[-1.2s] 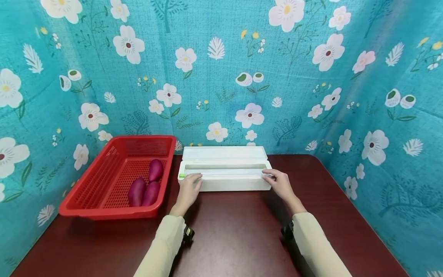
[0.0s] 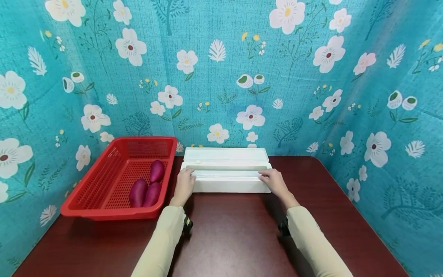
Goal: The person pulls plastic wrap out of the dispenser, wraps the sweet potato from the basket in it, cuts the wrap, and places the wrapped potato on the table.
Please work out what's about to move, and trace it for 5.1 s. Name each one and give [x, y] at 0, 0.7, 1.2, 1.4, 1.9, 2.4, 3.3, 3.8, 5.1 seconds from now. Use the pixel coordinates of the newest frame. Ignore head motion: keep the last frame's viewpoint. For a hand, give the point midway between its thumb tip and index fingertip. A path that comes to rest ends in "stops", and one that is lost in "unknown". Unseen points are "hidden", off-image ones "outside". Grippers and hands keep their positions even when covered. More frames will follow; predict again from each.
clear plastic wrap sheet: [227, 175] [226, 175] [227, 173] [227, 172] [227, 172] [227, 171] [227, 171] [227, 168] [229, 162]
left hand: [197, 174] [198, 176] [198, 173] [197, 172] [197, 171] [198, 170] [198, 169] [196, 163] [197, 149]
right hand: [263, 175] [263, 177] [264, 174] [264, 172] [263, 172] [264, 170] [264, 169] [265, 164] [269, 150]

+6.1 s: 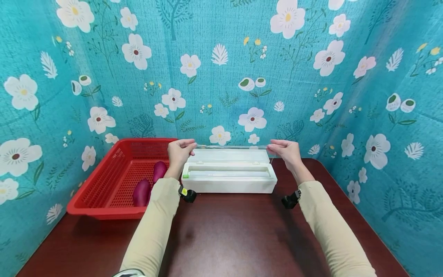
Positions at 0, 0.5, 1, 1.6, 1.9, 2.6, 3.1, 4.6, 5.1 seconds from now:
clear plastic wrap sheet: [230, 159] [230, 157] [230, 155] [231, 151] [231, 150] [232, 147] [233, 148] [234, 167] [235, 178]
left hand: [199, 141] [199, 136] [198, 131] [198, 124] [197, 121] [196, 115] [196, 118] [191, 156] [191, 180]
right hand: [274, 143] [275, 138] [276, 133] [278, 127] [279, 124] [282, 119] [286, 121] [301, 156] [301, 181]

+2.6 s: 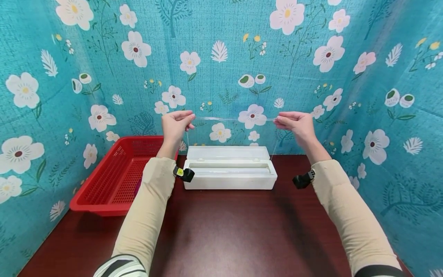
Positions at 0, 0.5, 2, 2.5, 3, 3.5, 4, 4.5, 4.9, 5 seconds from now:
clear plastic wrap sheet: [232, 143] [233, 145] [234, 163] [236, 174] [236, 191] [234, 206] [233, 215] [233, 220] stops
left hand: [197, 112] [197, 115] [191, 153] [192, 176] [190, 203] [191, 225] [194, 237] [195, 243] stops
right hand: [282, 115] [286, 117] [300, 152] [301, 176] [300, 200] [291, 221] [285, 237] [280, 244] [277, 246] [276, 246]

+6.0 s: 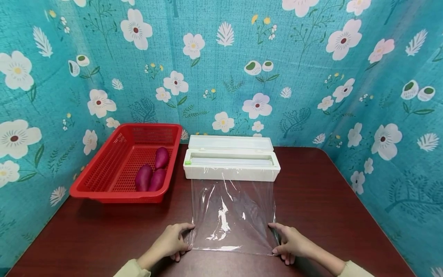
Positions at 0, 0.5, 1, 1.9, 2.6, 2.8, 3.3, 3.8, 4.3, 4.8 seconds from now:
left hand: [197, 239] [196, 239] [196, 235] [195, 217] [168, 179] [159, 172] [150, 169] [146, 168] [148, 170] [144, 173]

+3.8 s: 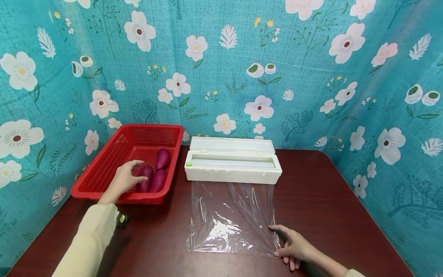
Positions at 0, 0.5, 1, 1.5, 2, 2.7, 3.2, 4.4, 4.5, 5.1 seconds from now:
purple sweet potato: [145, 178] [145, 178] [145, 178] [143, 178] [144, 178] [144, 176] [144, 164] [166, 154] [170, 155] [205, 176]
left hand: [148, 170] [149, 171] [146, 174] [145, 175] [145, 177] [144, 173] [142, 159] [163, 149] [168, 150] [206, 172]

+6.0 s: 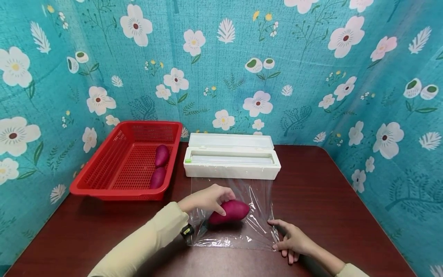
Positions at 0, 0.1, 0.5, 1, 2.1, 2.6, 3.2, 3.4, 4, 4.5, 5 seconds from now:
left hand: [234, 209] [235, 211] [236, 214] [235, 213] [220, 203] [192, 227] [192, 234] [193, 233] [197, 234] [196, 233] [197, 237]
right hand: [274, 235] [274, 234] [273, 235] [274, 235] [273, 234] [273, 233] [277, 237] [278, 238] [276, 238] [277, 241] [279, 242]

